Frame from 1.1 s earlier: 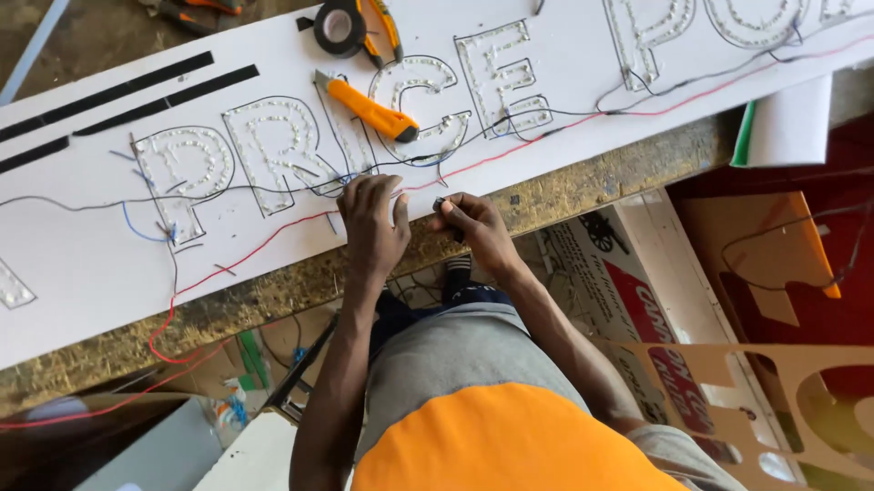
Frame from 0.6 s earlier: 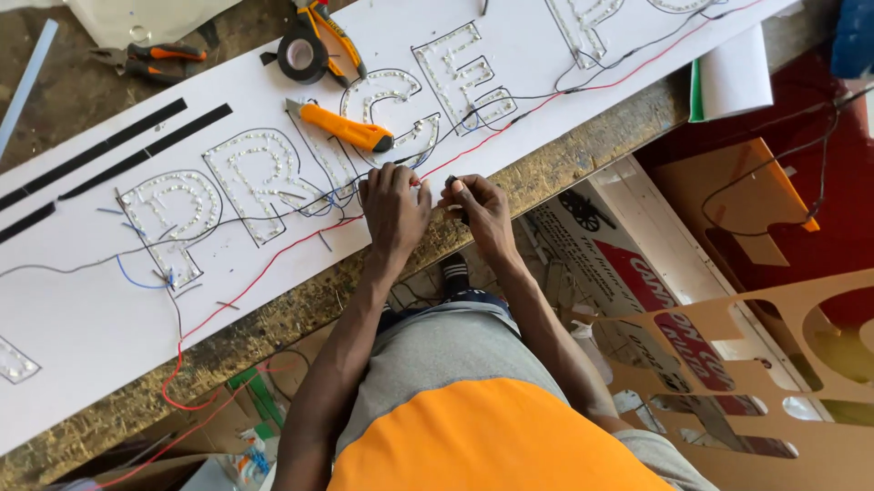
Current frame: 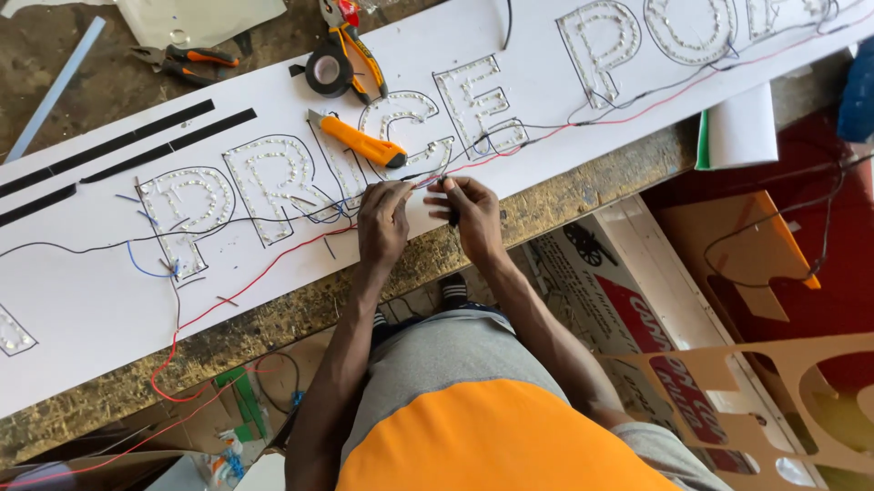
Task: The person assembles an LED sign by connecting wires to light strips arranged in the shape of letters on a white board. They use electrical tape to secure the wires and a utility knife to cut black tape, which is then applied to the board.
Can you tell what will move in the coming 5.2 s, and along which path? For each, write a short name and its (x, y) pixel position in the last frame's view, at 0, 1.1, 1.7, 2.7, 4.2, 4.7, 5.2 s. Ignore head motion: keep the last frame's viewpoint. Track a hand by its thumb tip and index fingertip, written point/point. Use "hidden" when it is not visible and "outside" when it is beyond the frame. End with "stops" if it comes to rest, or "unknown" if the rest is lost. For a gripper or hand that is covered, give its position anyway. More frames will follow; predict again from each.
short piece of black electrical tape: (451, 202) (427, 200) (423, 207) (433, 185) (431, 187) (427, 187) (431, 207)
long red wire: (421, 183) (408, 199) (394, 205) (409, 208) (408, 204) (408, 212) (406, 216)
left hand: (408, 191)/(413, 187) (416, 192)/(423, 186) (411, 185)/(417, 191) (422, 208)/(428, 206) (416, 201)/(430, 206) (419, 208)/(430, 200) (423, 204)/(428, 209)
right hand: (448, 179)/(440, 183) (427, 203)/(420, 194) (419, 194)/(414, 193) (431, 186)/(427, 180) (431, 180)/(421, 179) (431, 190)/(431, 186) (449, 221)/(422, 171)

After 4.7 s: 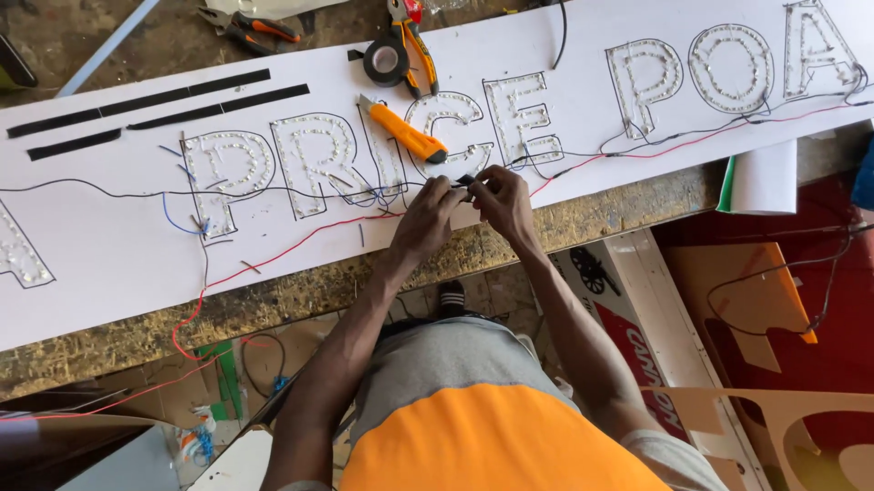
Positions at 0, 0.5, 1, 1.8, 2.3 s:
short piece of black electrical tape: (466, 184) (468, 204) (469, 199) (474, 191) (467, 188)
right hand: (471, 187)/(470, 184) (483, 219)/(468, 167) (465, 195)/(458, 196) (465, 188)/(464, 186) (453, 182)/(459, 183)

